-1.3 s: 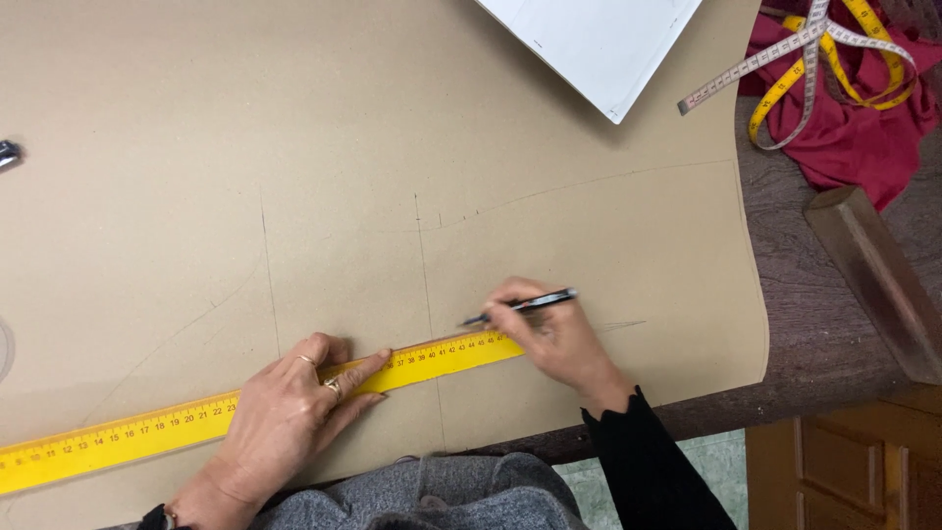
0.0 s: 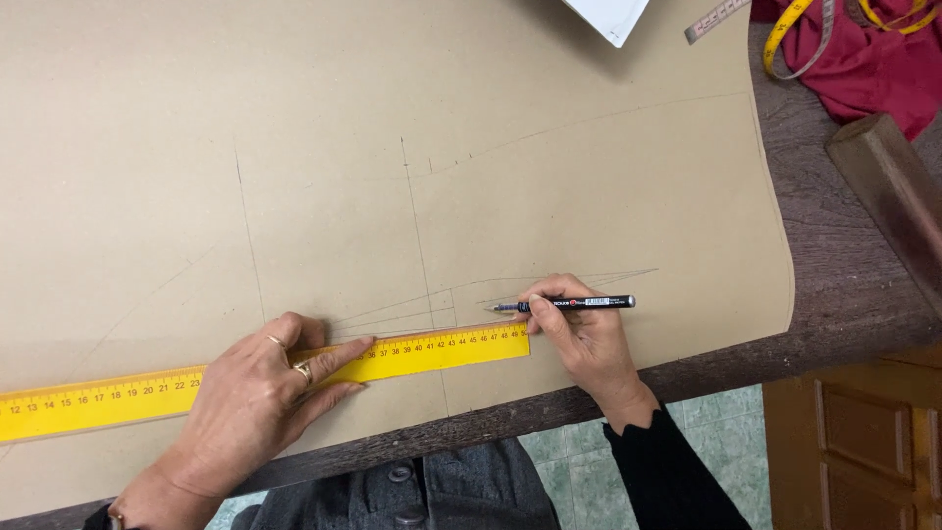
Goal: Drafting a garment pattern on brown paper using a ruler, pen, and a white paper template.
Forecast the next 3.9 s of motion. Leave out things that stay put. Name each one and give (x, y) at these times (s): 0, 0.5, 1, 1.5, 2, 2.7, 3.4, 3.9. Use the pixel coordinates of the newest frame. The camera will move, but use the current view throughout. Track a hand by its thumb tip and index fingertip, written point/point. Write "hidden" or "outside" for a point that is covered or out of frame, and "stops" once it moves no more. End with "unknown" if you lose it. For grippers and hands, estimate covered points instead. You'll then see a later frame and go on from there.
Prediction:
yellow ruler: (174, 393) (169, 395) (172, 396) (171, 394) (183, 411) (271, 373) (284, 362) (275, 363)
black pen: (564, 303) (559, 310) (553, 313) (520, 322) (635, 312) (601, 306) stops
left hand: (352, 387)/(364, 339) (350, 389)/(365, 340) (351, 388)/(366, 341) (350, 391)/(363, 341) (363, 392)/(373, 342) (420, 360)/(444, 328) (413, 354)/(441, 326) (414, 354)/(442, 326)
right hand: (535, 302)/(522, 302) (530, 311)/(518, 314) (522, 316)/(514, 322) (490, 325)/(478, 322) (604, 303)/(587, 280) (563, 322)/(565, 290) stops

